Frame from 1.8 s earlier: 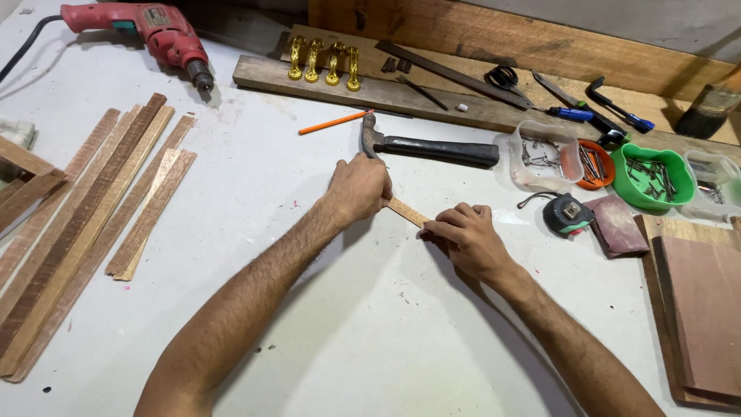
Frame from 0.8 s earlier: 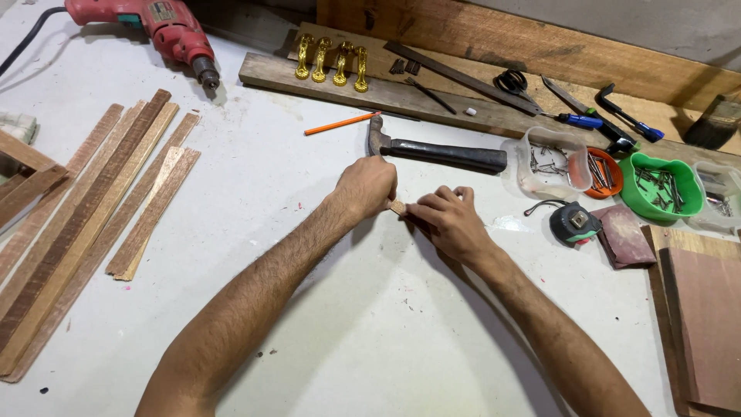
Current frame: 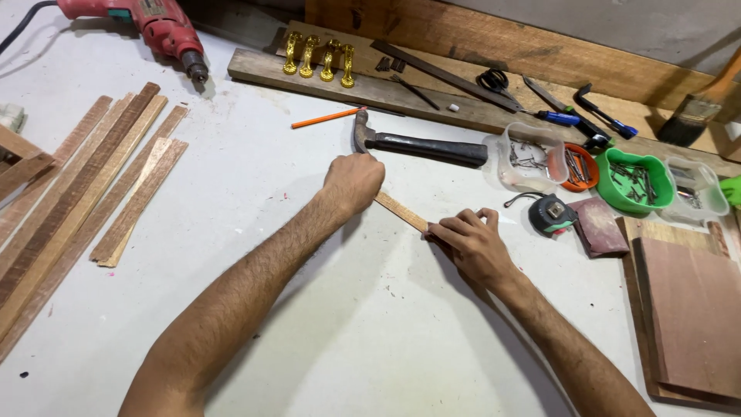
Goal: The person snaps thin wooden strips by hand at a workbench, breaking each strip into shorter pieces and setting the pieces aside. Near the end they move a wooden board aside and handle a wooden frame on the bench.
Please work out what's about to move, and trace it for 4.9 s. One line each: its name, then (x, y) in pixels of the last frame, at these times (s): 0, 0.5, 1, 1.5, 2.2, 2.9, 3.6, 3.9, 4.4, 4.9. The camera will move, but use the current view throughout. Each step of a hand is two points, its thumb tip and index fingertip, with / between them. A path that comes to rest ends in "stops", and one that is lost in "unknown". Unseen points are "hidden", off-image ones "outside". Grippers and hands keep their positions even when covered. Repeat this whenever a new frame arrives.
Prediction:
short light wooden strip: (387, 202) (406, 214) stops
folded maroon sandpaper: (438, 240) (451, 236) (429, 224) (416, 221) (435, 231) (442, 227) (437, 214) (447, 242) (441, 236) (426, 227)
left hand: (367, 181)/(364, 187) (396, 205)/(396, 208) (394, 204)/(393, 206) (400, 213)/(392, 206) (394, 203)/(394, 202) (392, 200)/(391, 204) (392, 197)/(392, 203) (392, 204)/(390, 206) stops
right hand: (439, 244)/(429, 230) (449, 236)/(451, 225) (427, 227)/(429, 221) (416, 225)/(418, 221) (437, 232)/(438, 229) (445, 229)/(448, 222) (439, 215)/(437, 201) (443, 251)/(437, 236) (444, 243)/(431, 232) (429, 237)/(416, 223)

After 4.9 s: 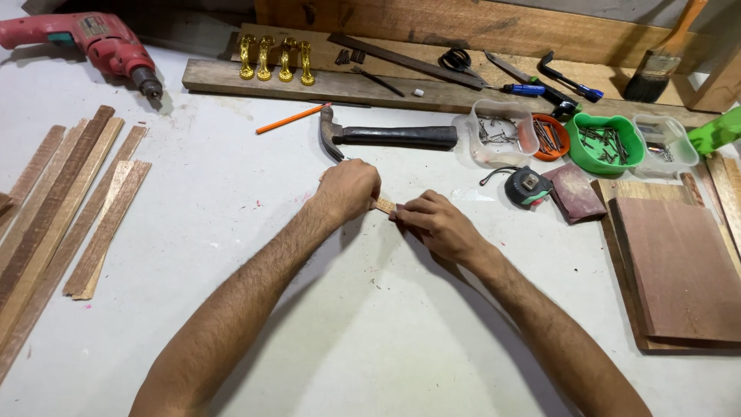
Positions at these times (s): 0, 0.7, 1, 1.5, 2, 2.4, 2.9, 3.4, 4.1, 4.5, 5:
short light wooden strip: (381, 204) (382, 209) (396, 203) (365, 179) (341, 183) (346, 190) (345, 163) (317, 165) (137, 199) (98, 214) (95, 222)
folded maroon sandpaper: (405, 217) (395, 202) (446, 196) (456, 205) stops
left hand: (369, 199)/(367, 198) (370, 203)/(366, 196) (371, 202)/(364, 194) (356, 181)/(350, 181) (334, 187)/(329, 181) (334, 194)/(332, 184) (322, 186)/(299, 135) (292, 172)/(280, 164) (153, 217)/(141, 216) (134, 226)/(116, 226) (128, 237)/(102, 223)
right hand: (409, 226)/(394, 214) (395, 206)/(388, 195) (441, 196)/(438, 185) (410, 187)/(429, 147) (383, 173)/(407, 130) (381, 168)/(390, 148) (375, 159)/(376, 154) (359, 160)/(362, 155) (218, 151)/(222, 145) (135, 183)/(142, 176) (148, 184)/(151, 166)

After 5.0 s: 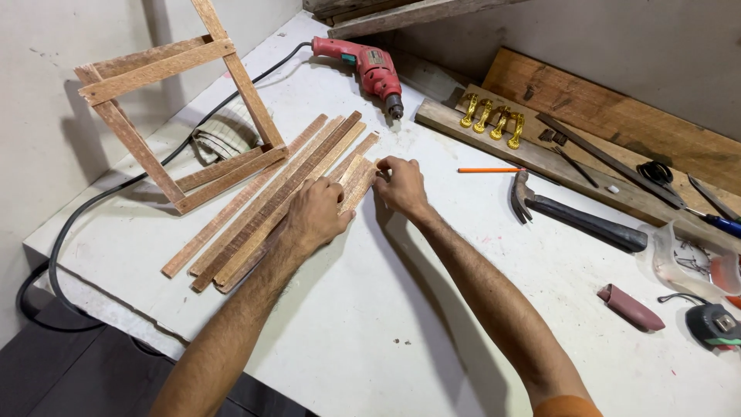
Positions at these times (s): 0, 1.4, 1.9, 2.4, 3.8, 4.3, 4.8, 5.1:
short light wooden strip: (353, 197) (359, 224) stops
left hand: (352, 215)/(338, 197) (485, 253)/(479, 238) outside outside outside outside outside outside
right hand: (375, 181)/(380, 169) (509, 262)/(508, 242) outside outside outside outside outside outside

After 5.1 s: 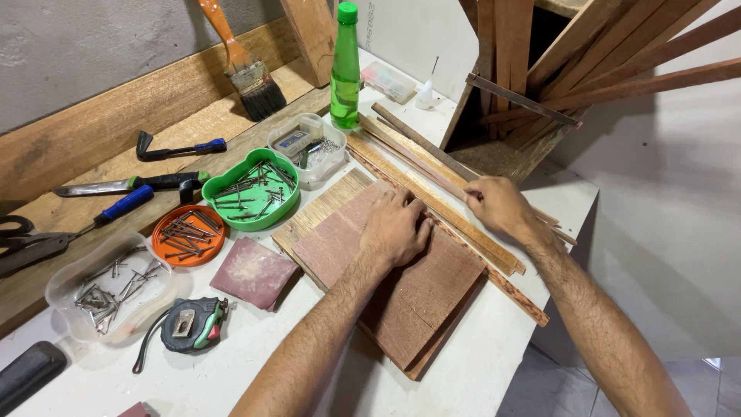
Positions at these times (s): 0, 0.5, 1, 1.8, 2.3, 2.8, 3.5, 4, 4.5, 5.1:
folded maroon sandpaper: (134, 411) (134, 411) (134, 411) (134, 411) (134, 411) outside outside (134, 411) outside (145, 405)
short tan wooden strip: hidden hidden (414, 156) (413, 216) (202, 288) outside outside outside outside outside
left hand: (429, 221)/(419, 211) (429, 223)/(419, 212) (430, 224)/(419, 211) (413, 234)/(405, 226) (197, 320)/(203, 321) outside outside outside outside outside
right hand: (467, 199)/(466, 197) (465, 197)/(471, 199) (464, 199)/(467, 183) (412, 194)/(412, 187) (239, 291)/(242, 284) outside outside outside outside outside

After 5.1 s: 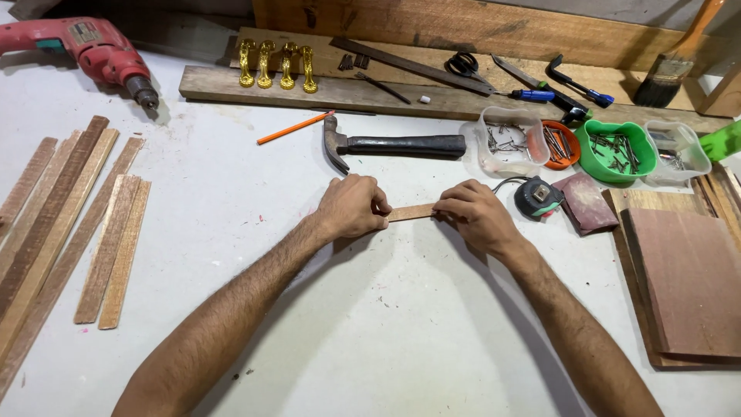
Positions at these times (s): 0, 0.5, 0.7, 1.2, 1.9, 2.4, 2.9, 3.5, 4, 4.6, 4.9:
folded maroon sandpaper: (443, 213) (452, 213) (433, 215) (443, 213) (402, 213) (401, 216) (404, 216) (420, 215) (418, 215) (453, 216) (428, 222)
right hand: (441, 215)/(435, 208) (447, 216)/(439, 210) (429, 218)/(421, 212) (441, 217)/(434, 209) (407, 214)/(397, 207) (398, 221)/(393, 209) (404, 218)/(398, 208) (418, 218)/(412, 208) (420, 218)/(413, 209) (447, 224)/(443, 214) (429, 228)/(421, 217)

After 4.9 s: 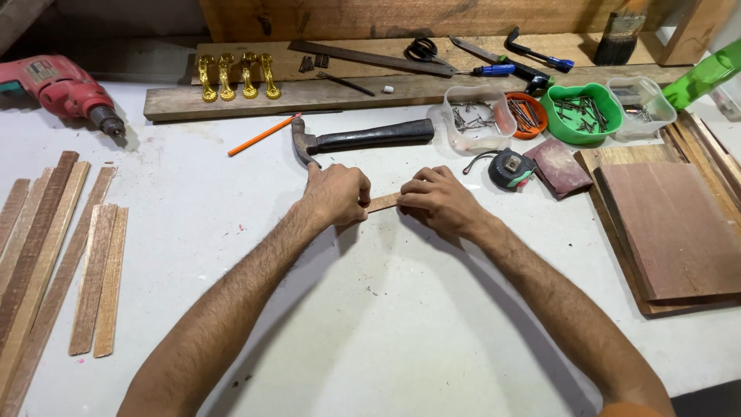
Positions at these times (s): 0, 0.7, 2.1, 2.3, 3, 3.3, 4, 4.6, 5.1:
folded maroon sandpaper: (410, 207) (437, 199) (435, 191) (412, 198) (423, 194) (417, 198) (478, 189) (402, 222) (391, 211)
short tan wooden strip: (381, 203) (385, 201) (382, 201) (381, 202) (379, 202) (382, 200) (375, 192) (357, 196) (343, 203)
left hand: (361, 218)/(361, 208) (362, 213)/(363, 208) (366, 216)/(363, 208) (365, 216)/(362, 207) (366, 215)/(364, 207) (362, 214)/(362, 207) (374, 200)/(374, 188) (357, 196)/(355, 198) (301, 207)/(295, 203)
right hand: (410, 212)/(400, 202) (430, 205)/(424, 197) (429, 196)/(423, 189) (410, 198)/(404, 192) (419, 196)/(412, 189) (416, 203)/(407, 195) (468, 191)/(463, 181) (394, 226)/(393, 226) (381, 218)/(383, 216)

